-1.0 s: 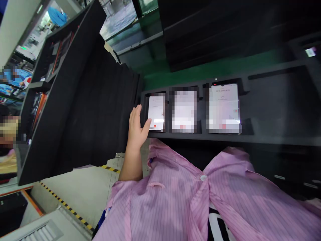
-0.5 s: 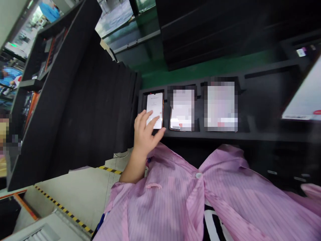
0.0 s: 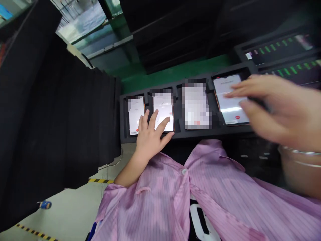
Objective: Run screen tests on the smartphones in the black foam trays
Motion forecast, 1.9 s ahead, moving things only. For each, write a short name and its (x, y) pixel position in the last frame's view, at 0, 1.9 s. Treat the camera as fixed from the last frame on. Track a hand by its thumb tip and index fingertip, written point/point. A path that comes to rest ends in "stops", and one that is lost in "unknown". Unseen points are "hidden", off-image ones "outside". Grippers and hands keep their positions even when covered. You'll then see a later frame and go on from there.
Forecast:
left hand: (171, 132)/(168, 119) (162, 103)/(167, 98)

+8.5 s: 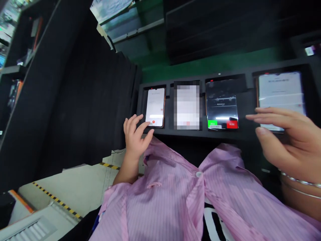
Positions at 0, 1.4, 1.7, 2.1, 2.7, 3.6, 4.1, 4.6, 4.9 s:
left hand: (152, 130)/(151, 123) (150, 127)/(145, 116) (150, 127)/(146, 117) (151, 128)/(144, 115) (185, 119)/(177, 97) (191, 148)/(181, 136) (185, 140)/(180, 119) (186, 114)/(178, 100) (189, 115)/(181, 95)
right hand: (252, 130)/(250, 122) outside (307, 129)/outside (258, 141)/(317, 110) (225, 115)/(238, 91) unknown

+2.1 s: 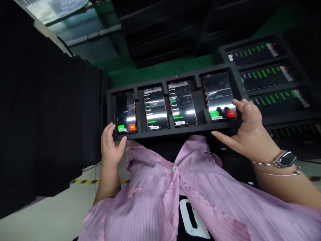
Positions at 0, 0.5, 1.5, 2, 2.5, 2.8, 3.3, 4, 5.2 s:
left hand: (125, 137)/(115, 125) (154, 123)/(142, 104) (159, 152)/(152, 141) (157, 143)/(150, 124) (155, 118)/(147, 105) (155, 120)/(145, 102) (156, 128)/(148, 114) (156, 127)/(146, 110) (146, 125)/(128, 103)
right hand: (210, 132)/(235, 105) (183, 116)/(189, 95) unknown

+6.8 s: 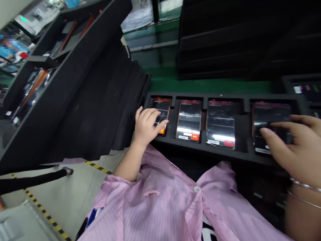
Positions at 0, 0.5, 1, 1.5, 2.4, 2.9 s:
left hand: (167, 119)/(161, 114) (161, 123)/(160, 117) (173, 134)/(172, 124) (154, 135)/(149, 123) (171, 135)/(169, 121) (185, 134)/(183, 121)
right hand: (264, 131)/(272, 124) (268, 129)/(273, 122) (266, 135)/(272, 129) (208, 152)/(214, 137) (234, 153)/(248, 133) (209, 149)/(215, 133)

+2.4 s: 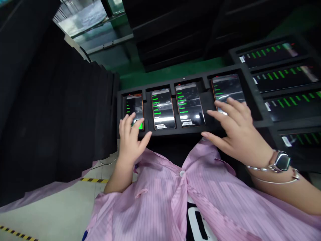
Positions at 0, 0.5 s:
left hand: (149, 132)/(143, 120) (162, 127)/(157, 115)
right hand: (203, 133)/(208, 112) (185, 135)/(185, 120)

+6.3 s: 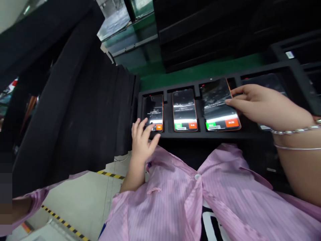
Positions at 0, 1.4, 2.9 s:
left hand: (159, 134)/(155, 124) (162, 130)/(156, 117) (158, 128)/(150, 116)
right hand: (223, 102)/(226, 100) (297, 123)/(295, 111) (267, 134)/(269, 119)

